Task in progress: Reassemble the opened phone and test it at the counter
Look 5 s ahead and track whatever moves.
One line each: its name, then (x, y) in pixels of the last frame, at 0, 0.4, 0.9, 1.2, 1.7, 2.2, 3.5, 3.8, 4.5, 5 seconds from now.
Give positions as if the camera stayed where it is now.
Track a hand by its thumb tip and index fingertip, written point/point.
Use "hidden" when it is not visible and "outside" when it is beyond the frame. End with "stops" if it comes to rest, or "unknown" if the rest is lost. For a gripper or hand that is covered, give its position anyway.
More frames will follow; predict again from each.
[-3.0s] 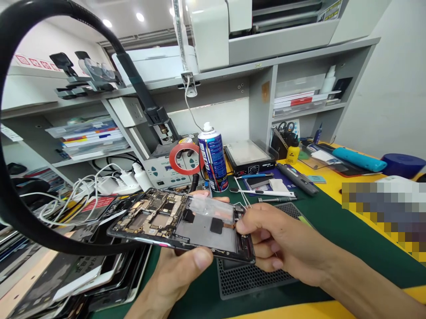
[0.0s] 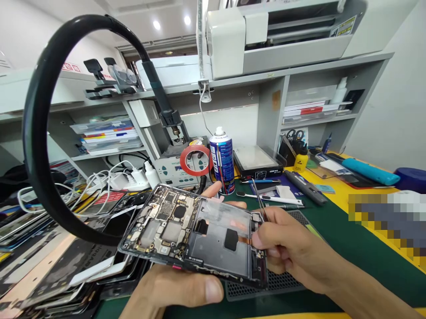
opened smartphone: (194, 234) (194, 234) (196, 236) (199, 234) (196, 231) (192, 226) (176, 209) (182, 205) (182, 200) (186, 204)
metal tweezers: (260, 203) (259, 205) (270, 215) (271, 216) (270, 218) (261, 208) (257, 215) (240, 215) (278, 240) hidden
left hand: (238, 280)/(224, 168) (222, 285)/(220, 180) (213, 281)/(217, 190) (213, 277)/(218, 196) (211, 274)/(216, 201) (206, 267)/(214, 192) (157, 194)/(212, 196) (166, 186)/(200, 193) (188, 194)/(203, 205) (168, 192)/(210, 190)
right hand: (253, 243)/(267, 241) (248, 244)/(262, 244) (239, 244)/(244, 246) (237, 244)/(235, 232) (238, 244)/(243, 245) (234, 239)/(248, 242) (240, 221)/(256, 235) (237, 205)/(248, 222) (257, 226)/(269, 230) (188, 279)/(199, 268)

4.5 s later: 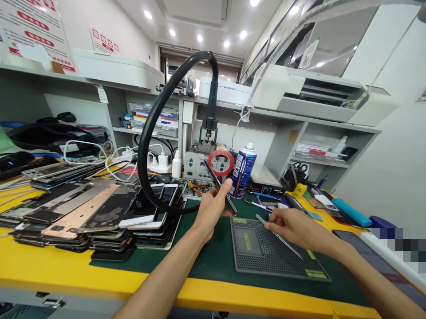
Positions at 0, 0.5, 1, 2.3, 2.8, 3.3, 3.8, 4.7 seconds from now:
opened smartphone: (222, 186) (228, 188) (234, 197) (234, 199) (238, 197) (238, 200) (240, 202) (232, 196)
left hand: (232, 181)/(233, 195) (221, 176)/(244, 184) (225, 182)/(251, 196) (228, 182)/(254, 198) (235, 189)/(248, 189) (240, 194)/(247, 187) (241, 197)/(249, 187) (225, 188)/(242, 182)
right hand: (265, 223)/(273, 229) (236, 231)/(243, 226) (248, 197)/(241, 199) (245, 197)/(244, 192) (248, 204)/(238, 199) (248, 204)/(238, 199) (249, 205)/(239, 201) (236, 228)/(238, 210)

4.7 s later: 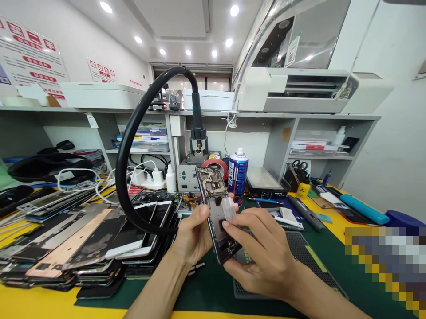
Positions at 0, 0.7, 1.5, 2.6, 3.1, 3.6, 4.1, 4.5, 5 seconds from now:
opened smartphone: (218, 213) (217, 203) (214, 199) (254, 221) (252, 224) (253, 226) (253, 231) (251, 235) (254, 242)
left hand: (208, 206)/(230, 195) (219, 196)/(224, 200) (219, 196)/(219, 193) (268, 243)/(255, 204) (266, 247)/(255, 210) (267, 249)/(257, 211) (261, 231)/(251, 207) (255, 220)/(249, 186) (253, 223)/(258, 195)
right hand: (226, 249)/(223, 230) (232, 245)/(222, 225) (231, 233)/(222, 224) (269, 201)/(259, 184) (262, 200)/(259, 192) (262, 201)/(258, 191) (259, 205)/(254, 194) (255, 208)/(250, 199) (253, 212)/(248, 201)

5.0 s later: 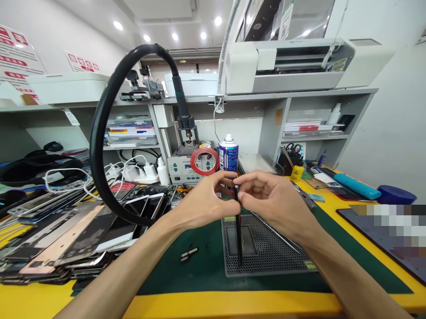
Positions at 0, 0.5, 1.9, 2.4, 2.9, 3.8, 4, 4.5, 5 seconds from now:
left hand: (238, 207)/(245, 179) (241, 205)/(247, 186) (244, 212)/(245, 178) (242, 193)/(246, 181) (245, 184)/(244, 185) (250, 186)/(243, 184) (251, 188)/(243, 185) (245, 187)/(237, 183) (243, 191)/(240, 182)
right hand: (238, 196)/(233, 186) (238, 195)/(231, 184) (245, 197)/(237, 183) (242, 199)/(236, 184) (243, 199)/(235, 185) (248, 205)/(247, 188) (249, 206)/(250, 190) (249, 213)/(256, 208) (247, 220)/(258, 218)

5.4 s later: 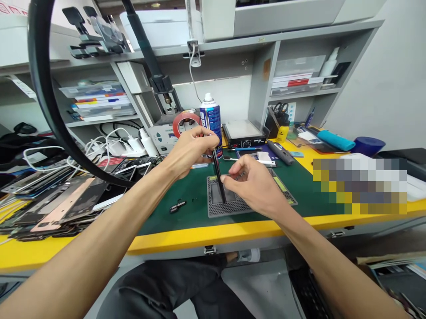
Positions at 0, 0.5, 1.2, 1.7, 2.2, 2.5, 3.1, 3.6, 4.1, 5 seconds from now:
opened smartphone: (218, 175) (218, 175) (217, 175) (215, 173) (214, 173) (215, 172) (212, 174) (211, 173) (209, 171) (205, 171)
left hand: (216, 148)/(217, 139) (218, 146)/(217, 139) (217, 146)/(216, 138) (213, 147)/(212, 138) (211, 145)/(212, 138) (211, 145)/(212, 137) (209, 153)/(214, 134) (209, 158)/(213, 133) (205, 157)/(205, 132) (199, 156)/(197, 136)
right hand: (223, 177)/(234, 175) (225, 184)/(237, 182) (228, 198)/(239, 195) (224, 191)/(235, 186) (222, 182)/(235, 178) (219, 177)/(233, 173) (216, 178)/(229, 174) (216, 177)/(228, 174) (252, 148)/(252, 156) (248, 152)/(251, 149)

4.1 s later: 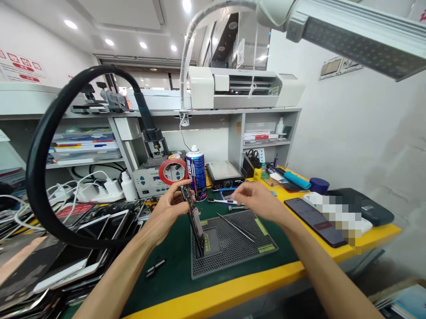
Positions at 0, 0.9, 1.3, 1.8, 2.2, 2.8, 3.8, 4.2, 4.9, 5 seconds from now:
clear plastic sheet: hidden (227, 196) (226, 194) (224, 192) (207, 182) (190, 196) (190, 195) (189, 204) (199, 208) (200, 208)
left hand: (190, 207)/(191, 181) (184, 206)/(183, 184) (185, 203)/(182, 184) (184, 203)/(181, 184) (186, 207)/(184, 185) (190, 211)/(186, 185) (192, 215)/(185, 186) (195, 216)/(186, 186) (190, 208)/(192, 184) (191, 203)/(192, 184)
right hand: (232, 196)/(233, 202) (230, 194)/(233, 190) (221, 195)/(223, 189) (220, 184)/(222, 180) (212, 184)/(213, 182) (197, 200)/(209, 203) (193, 203)/(196, 202) (187, 205)/(195, 219) (198, 214)/(212, 229) (199, 215)/(212, 230)

